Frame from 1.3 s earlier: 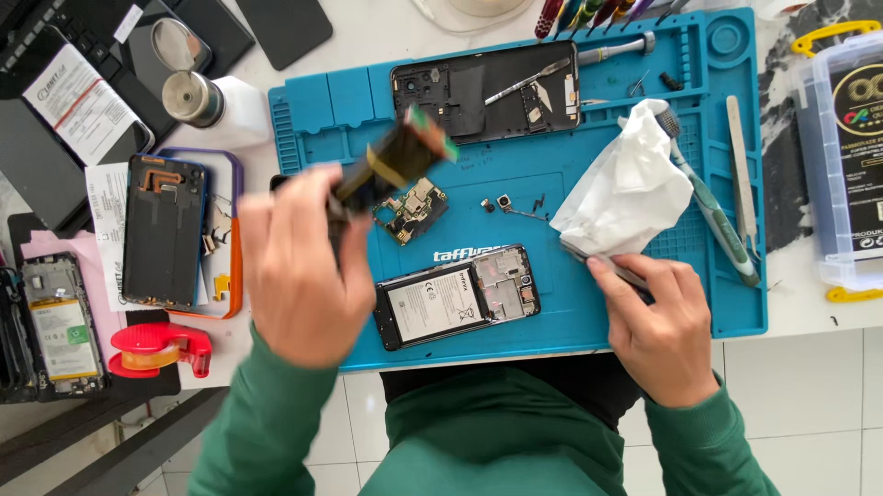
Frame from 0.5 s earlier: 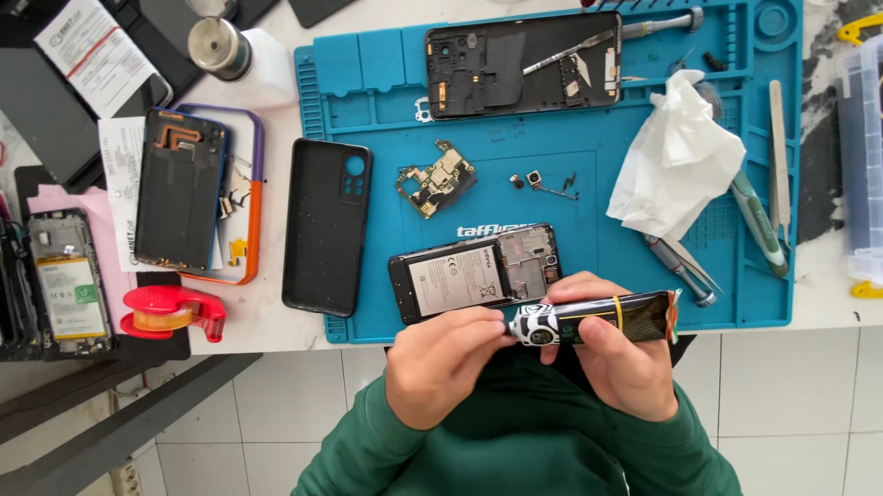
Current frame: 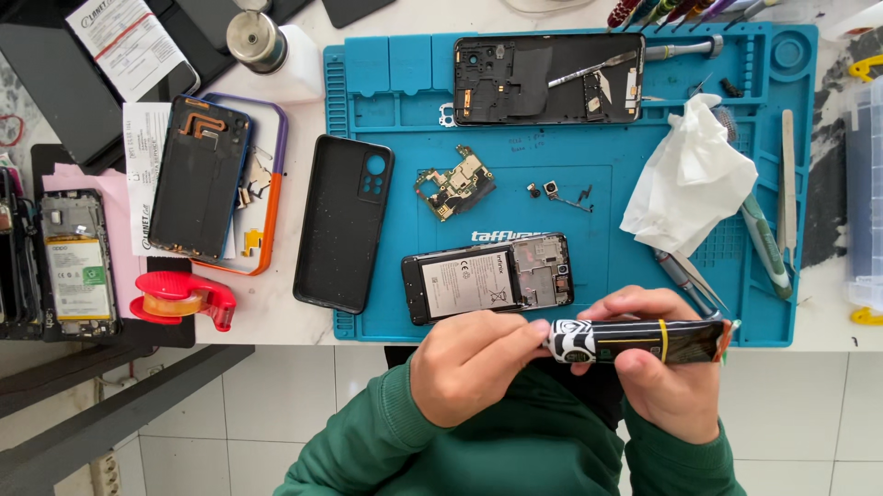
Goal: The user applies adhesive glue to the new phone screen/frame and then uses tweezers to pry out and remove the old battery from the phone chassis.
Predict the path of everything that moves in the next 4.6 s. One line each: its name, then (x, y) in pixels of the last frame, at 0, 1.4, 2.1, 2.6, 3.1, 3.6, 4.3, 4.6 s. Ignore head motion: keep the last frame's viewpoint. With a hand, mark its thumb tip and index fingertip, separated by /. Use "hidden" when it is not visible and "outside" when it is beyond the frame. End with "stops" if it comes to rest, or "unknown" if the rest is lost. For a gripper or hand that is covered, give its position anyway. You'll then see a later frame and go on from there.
black glue tube: (637, 340) (640, 368) (753, 323) (639, 271) (602, 233) (587, 233) stops
small black glue cap: (538, 339) hidden (477, 317) (453, 300) (477, 273) stops
left hand: (544, 349)/(542, 326) (536, 365)/(537, 376) (468, 314)/(490, 327) (466, 303)/(461, 309) (519, 271)/(484, 271) (508, 269)/(485, 271) stops
right hand: (628, 353)/(615, 307) (624, 368)/(623, 343) (766, 316)/(744, 293) (620, 287)/(643, 242) (578, 242)/(596, 206) (564, 244)/(578, 209) stops

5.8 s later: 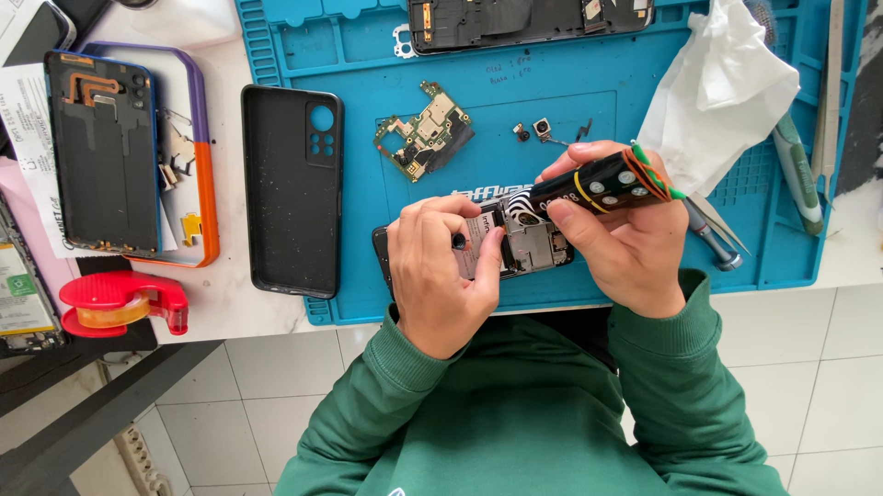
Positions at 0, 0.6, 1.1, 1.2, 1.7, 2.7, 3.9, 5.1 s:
black glue tube: (588, 186) (589, 186) (609, 185) (637, 177) (634, 207) (637, 222) (644, 251) (653, 267)
small black glue cap: (458, 241) (458, 240) (459, 241) (461, 242) (505, 289) (535, 305) (527, 287) (531, 290)
left hand: (496, 232)/(467, 237) (497, 233)/(466, 235) (497, 233)/(468, 236) (509, 238)/(469, 240) (523, 296)/(525, 268) (557, 317)/(556, 282) (522, 295)/(523, 280) (529, 299)/(534, 305)
right hand: (557, 204)/(577, 156) (559, 202)/(581, 157) (578, 200)/(598, 154) (616, 192)/(634, 141) (647, 233)/(627, 165) (655, 254)/(630, 181) (620, 294)/(647, 214) (607, 305)/(652, 237)

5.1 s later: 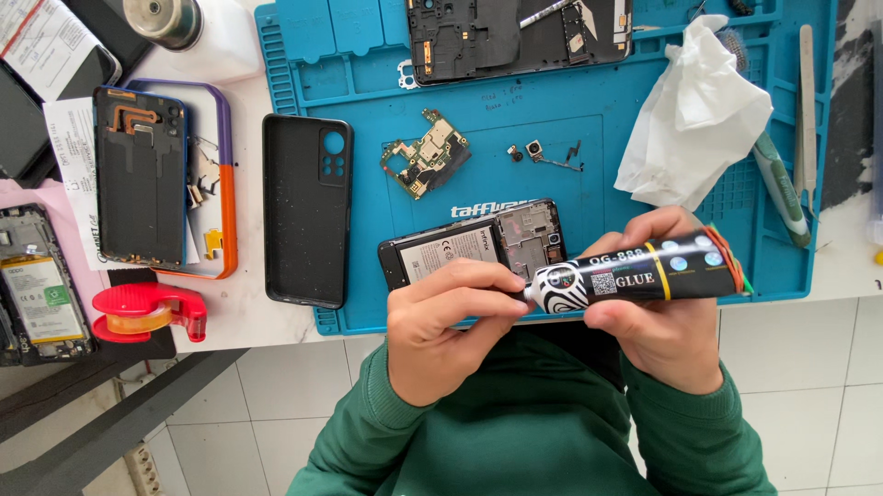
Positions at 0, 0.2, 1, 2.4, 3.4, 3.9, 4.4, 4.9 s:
black glue tube: (635, 274) (632, 281) (567, 276) (343, 76) stops
small black glue cap: (519, 295) (508, 282) (473, 244) hidden hidden hidden hidden hidden
phone chassis with battery: (473, 251) (473, 251) (473, 251) (483, 250) (483, 259) (483, 264) (512, 302) (530, 332)
pointed metal tweezers: (705, 239) (705, 239) (705, 239) (691, 214) (736, 245) (704, 285) (695, 272) (693, 309)
gray precision screwdriver: (695, 252) (695, 252) (695, 252) (681, 218) (636, 220) stops
left hand: (518, 303)/(522, 308) (522, 310)/(515, 286) (532, 318)/(510, 227) (505, 306)/(483, 232) (487, 302)/(471, 229) (485, 307)/(466, 227) (524, 347)/(496, 239) (535, 371)/(506, 257)
right hand: (591, 309)/(633, 246) (626, 349)/(638, 238) (630, 275)/(620, 273) (674, 234)/(685, 227) (759, 265)/(758, 241) (658, 303)/(677, 275) (643, 277)/(683, 266) (636, 308)/(675, 306)

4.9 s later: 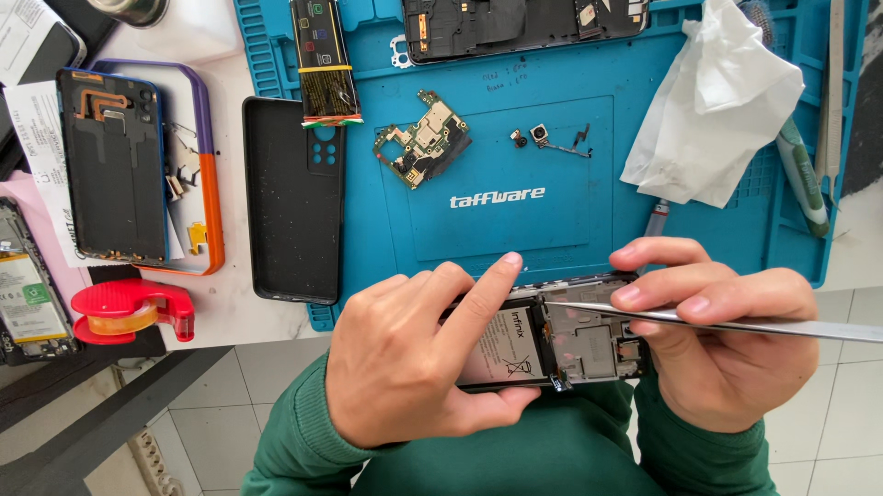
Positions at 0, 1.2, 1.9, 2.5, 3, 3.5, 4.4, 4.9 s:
phone chassis with battery: (535, 336) (530, 340) (526, 344) (523, 340) (523, 341) (523, 341) (521, 341) (518, 321)
pointed metal tweezers: (717, 321) (713, 320) (710, 310) (696, 305) (695, 308) (697, 303) (691, 305) (709, 323)
left hand: (541, 379)/(510, 258) (531, 382)/(503, 264) (524, 388)/(500, 266) (523, 387)/(496, 265) (517, 387)/(497, 267) (520, 389)/(496, 266) (517, 387)/(493, 269) (508, 325)/(488, 294)
right hand: (650, 313)/(694, 313) (636, 316)/(680, 308) (639, 317)/(681, 306) (629, 307)/(672, 298) (624, 311)/(666, 303) (630, 311)/(670, 299) (619, 313)/(663, 299) (657, 329)/(699, 317)

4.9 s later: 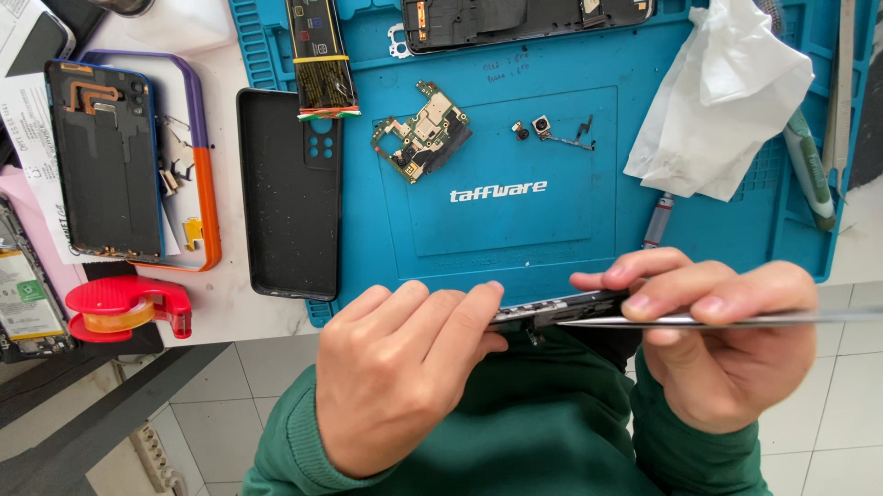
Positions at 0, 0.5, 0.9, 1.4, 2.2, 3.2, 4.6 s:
phone chassis with battery: (521, 317) (519, 325) (518, 326) (519, 318) (519, 311) (519, 318) (542, 353)
pointed metal tweezers: (720, 320) (724, 368) (718, 375) (638, 397) (602, 408) (648, 402) (726, 384)
left hand: (511, 322)/(490, 289) (506, 318)/(494, 315) (497, 322)/(491, 319) (495, 315)/(498, 305) (490, 314)/(497, 299) (494, 319)/(498, 310) (546, 376)/(520, 310)
right hand: (664, 325)/(708, 313) (667, 369)/(730, 356) (652, 375)/(708, 358) (651, 448)/(661, 427) (589, 418)/(583, 440) (614, 418)/(634, 401) (657, 379)/(704, 372)

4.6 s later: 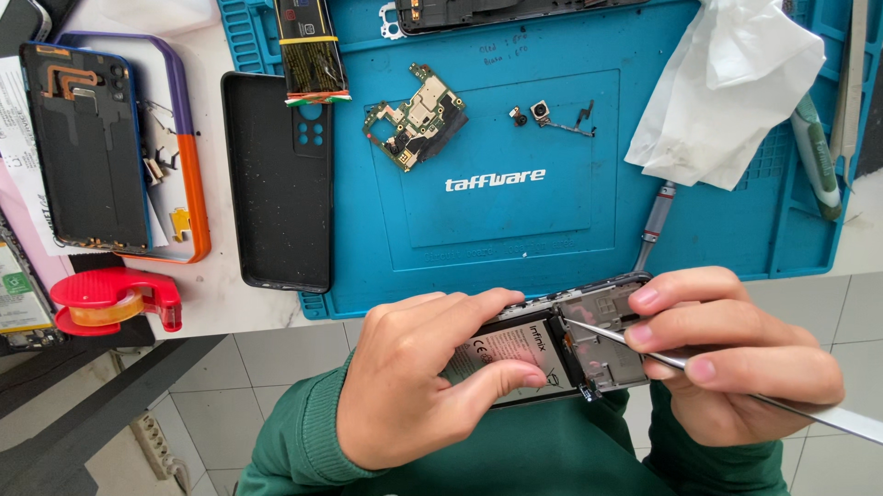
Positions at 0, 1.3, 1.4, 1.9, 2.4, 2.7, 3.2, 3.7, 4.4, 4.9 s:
right hand: (659, 374)/(708, 368) (653, 359)/(703, 356) (653, 365)/(707, 353) (652, 364)/(697, 353) (649, 365)/(693, 361) (653, 371)/(691, 359) (647, 365)/(695, 358) (650, 367)/(701, 358) (645, 359)/(697, 354) (655, 365)/(698, 353)

